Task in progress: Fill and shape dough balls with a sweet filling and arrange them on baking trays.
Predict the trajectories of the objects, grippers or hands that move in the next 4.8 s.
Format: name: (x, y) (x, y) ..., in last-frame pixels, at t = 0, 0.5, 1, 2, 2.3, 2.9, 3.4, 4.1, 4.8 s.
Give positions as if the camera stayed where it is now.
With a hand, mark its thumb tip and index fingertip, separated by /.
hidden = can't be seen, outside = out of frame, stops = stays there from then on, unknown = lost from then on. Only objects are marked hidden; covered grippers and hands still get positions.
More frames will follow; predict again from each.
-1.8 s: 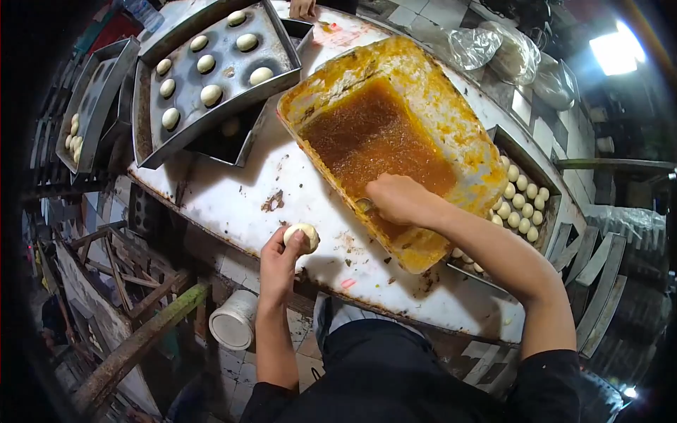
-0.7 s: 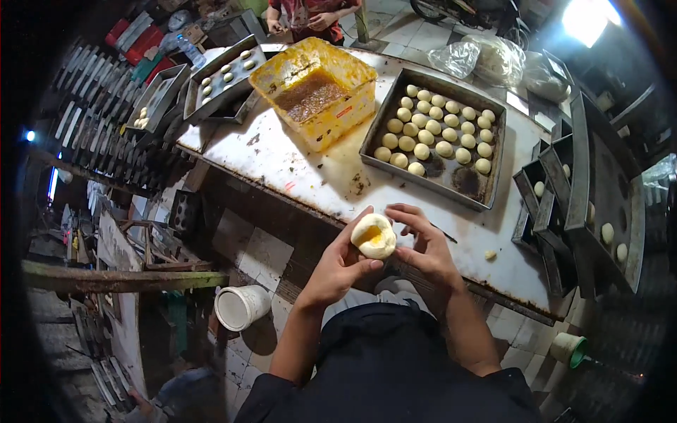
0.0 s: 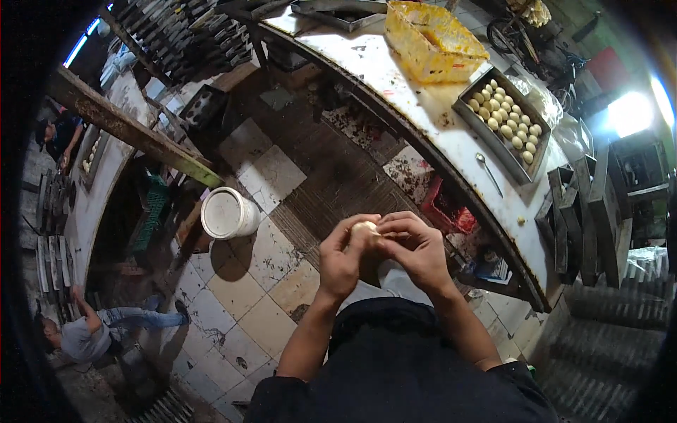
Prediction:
metal spoon: (489, 173) (489, 173) (489, 173) (489, 173) (489, 173) (484, 159) (476, 128) (457, 76) (495, 177)
pale dough ball: (365, 232) (489, 290) (555, 303) (612, 212) stops
pale dough ball: (517, 143) (517, 143) (517, 143) (508, 146) (509, 146) (422, 113) (377, 60) (451, 94) (473, 133)
left hand: (367, 227)/(375, 216) (483, 274)/(479, 274) (550, 301)/(537, 295) (511, 148)/(511, 138) (517, 140)/(514, 146) (424, 106)/(427, 108) (378, 54)/(382, 63) (453, 86)/(455, 93) (481, 141)/(477, 127)
right hand: (384, 240)/(384, 228) (486, 289)/(486, 283) (543, 298)/(544, 286) (623, 203)/(627, 192) (593, 195)/(595, 190) (489, 162)/(489, 162) (420, 58)/(419, 62) (466, 85)/(467, 85) (481, 157)/(482, 139)

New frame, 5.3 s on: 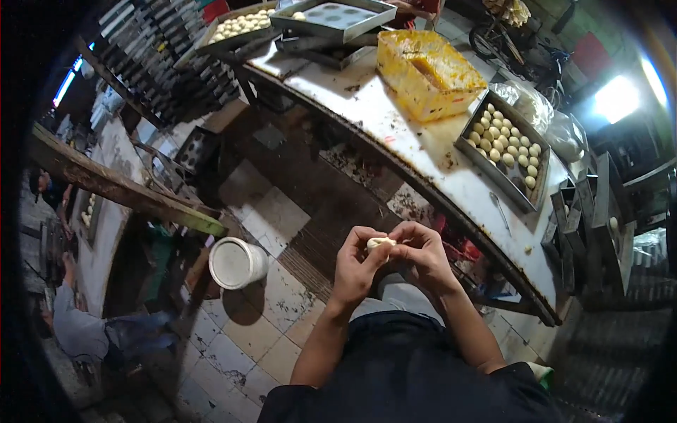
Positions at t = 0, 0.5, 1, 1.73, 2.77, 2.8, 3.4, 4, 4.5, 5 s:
metal spoon: (500, 213) (500, 213) (500, 213) (500, 213) (499, 204) (494, 206) (417, 88) (429, 84) (483, 163) (498, 208)
pale dough ball: (380, 245) (438, 275) (532, 308) (623, 209) (608, 205) stops
pale dough ball: (508, 160) (508, 160) (508, 160) (508, 160) (466, 186) (462, 173) (376, 102) (418, 115) (471, 162) (472, 181)
left hand: (385, 244)/(381, 235) (440, 279)/(444, 263) (542, 300)/(535, 303) (583, 221)/(588, 207) (470, 179)/(469, 187) (462, 166)/(463, 174) (377, 96)/(379, 104) (419, 109)/(420, 114) (463, 146)/(472, 159) (480, 197)/(477, 180)
right hand: (393, 250)/(391, 232) (441, 278)/(443, 267) (537, 308)/(539, 305) (619, 212)/(625, 203) (492, 211)/(493, 211) (492, 213)/(496, 212) (429, 93)/(428, 93) (440, 91)/(436, 90) (485, 168)/(486, 167) (487, 204)/(489, 191)

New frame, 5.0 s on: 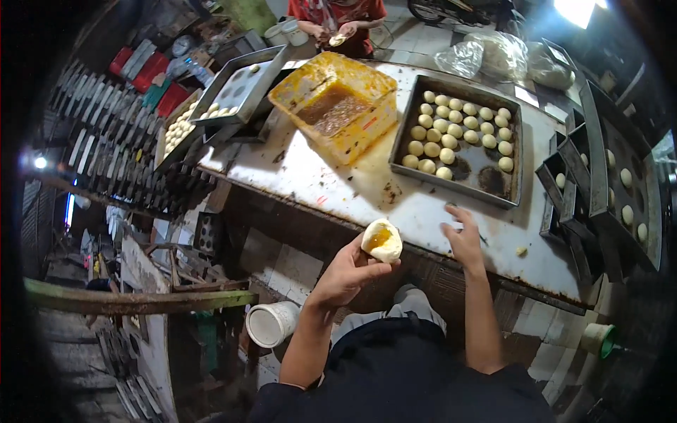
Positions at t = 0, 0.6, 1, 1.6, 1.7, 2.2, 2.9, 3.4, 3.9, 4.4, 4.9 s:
metal spoon: (465, 222) (465, 222) (465, 222) (465, 222) (465, 222) (465, 222) (465, 222) (467, 215) (432, 189) (386, 162) (335, 136)
pale dough ball: (382, 241) (295, 366) (305, 387) (506, 366) (520, 367) (584, 313) (644, 202) stops
pale dough ball: (506, 164) (506, 164) (506, 164) (506, 164) (506, 164) (506, 164) (496, 169) (425, 187) (323, 216) (300, 183) (346, 190)
left hand: (388, 263)/(392, 233) (285, 367)/(287, 359) (293, 389)/(301, 381) (515, 370)/(509, 365) (537, 362)/(529, 360) (605, 318)/(613, 285) (501, 171)/(490, 165) (468, 249)/(471, 247) (319, 195)/(328, 196) (301, 172)/(302, 176) (342, 180)/(348, 177)
right hand: (442, 231)/(444, 212) (297, 380)/(293, 371) (308, 400)/(305, 393) (517, 368)/(518, 362) (533, 369)/(536, 363) (596, 317)/(587, 299) (646, 210)/(646, 195) (480, 235)/(484, 224) (433, 188)/(432, 183) (331, 138)/(334, 140) (341, 134)/(341, 132)

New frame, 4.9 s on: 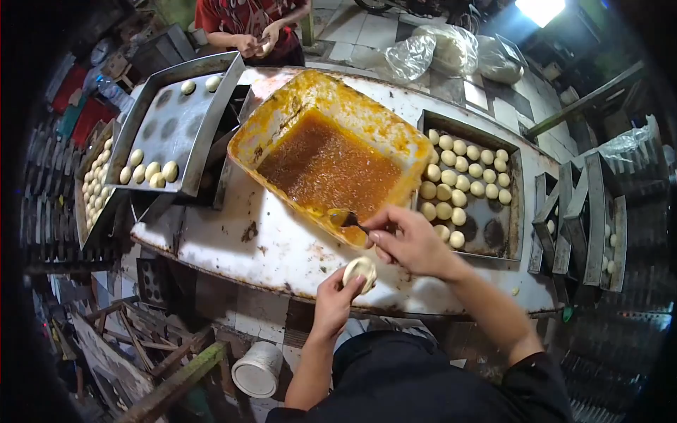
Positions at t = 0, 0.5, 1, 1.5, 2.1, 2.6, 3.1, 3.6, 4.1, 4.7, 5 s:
metal spoon: (353, 222) (454, 291) (477, 280) (477, 280) (477, 280) (477, 280) (477, 280) (477, 280) (477, 280) (472, 276) (439, 224)
pale dough ball: (360, 275) (437, 291) (446, 372) outside (456, 421) (536, 371) (567, 319) (591, 257) (602, 194) stops
pale dough ball: (458, 216) (458, 216) (458, 216) (458, 216) (458, 216) (458, 216) (458, 216) (458, 216) (468, 224) (419, 308) (327, 296)
left hand: (364, 275)/(365, 264) (424, 294)/(434, 277) (452, 388)/(445, 364) outside outside (548, 365)/(538, 362) (575, 337)/(581, 331) (549, 255)/(549, 240) (470, 225)/(464, 217) (408, 297)/(415, 299) (314, 285)/(328, 282)
right hand: (378, 235)/(374, 229) (465, 294)/(468, 293) (462, 385)/(451, 364) outside outside/(461, 419) (540, 370)/(542, 366) (574, 332)/(566, 321) (608, 206)/(610, 188) (576, 318)/(582, 307) (476, 280)/(478, 273) (450, 233)/(451, 229)

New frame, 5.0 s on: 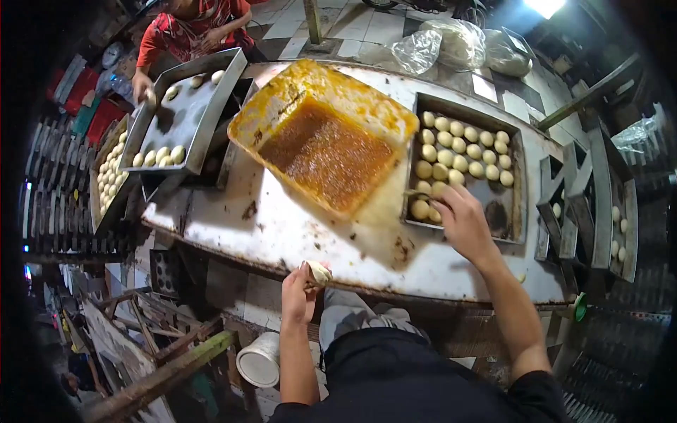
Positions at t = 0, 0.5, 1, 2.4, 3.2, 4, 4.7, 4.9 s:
metal spoon: (423, 196) (407, 206) (388, 218) (487, 270) (487, 270) (487, 270) (482, 260) (481, 255)
pale dough ball: (317, 274) (305, 241) (395, 235) outside (540, 357) (633, 201) (616, 184) (616, 184)
pale dough ball: (458, 218) (458, 218) (458, 218) (458, 218) (458, 218) (458, 218) (482, 241) (455, 282)
left hand: (305, 263)/(320, 261) (308, 240)/(311, 234) (400, 235)/(404, 229) outside (555, 355)/(544, 352) (516, 231)/(506, 215) (483, 238)/(479, 232) (459, 282)/(455, 269)
right hand: (436, 206)/(437, 202) (317, 175)/(315, 174) (403, 231)/(402, 228) outside (548, 354)/(548, 351) (631, 209)/(634, 195) (493, 269)/(495, 264) (483, 263)/(481, 259)

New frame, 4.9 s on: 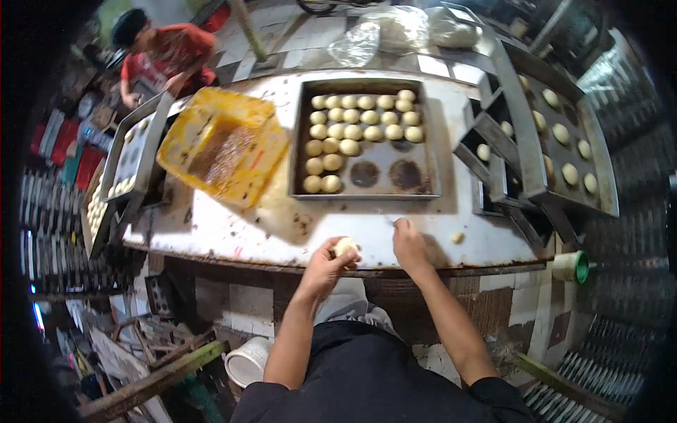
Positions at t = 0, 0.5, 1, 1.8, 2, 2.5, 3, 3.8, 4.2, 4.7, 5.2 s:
metal spoon: (390, 220) (224, 169) (267, 193) (331, 227) (371, 215) (369, 223) stops
pale dough ball: (346, 251) (218, 217) (154, 232) (285, 219) (316, 235) (263, 379) outside (462, 396) (598, 280) (571, 106) (573, 101)
left hand: (352, 250)/(350, 238) (211, 220)/(227, 217) (144, 231)/(155, 227) (267, 219)/(283, 207) (326, 249)/(319, 226) (251, 363)/(255, 350) outside/(264, 422) (514, 341)/(504, 337) (598, 313)/(605, 250) (438, 194)/(434, 185) (452, 219)/(449, 204)
right hand: (394, 228)/(393, 224) (237, 181)/(234, 166) (215, 180)/(217, 181) (343, 228)/(345, 225) (375, 226)/(373, 215) (280, 375)/(266, 368) outside (507, 343)/(505, 321) (596, 283)/(583, 252) (577, 106)/(573, 97) (532, 196)/(545, 197)

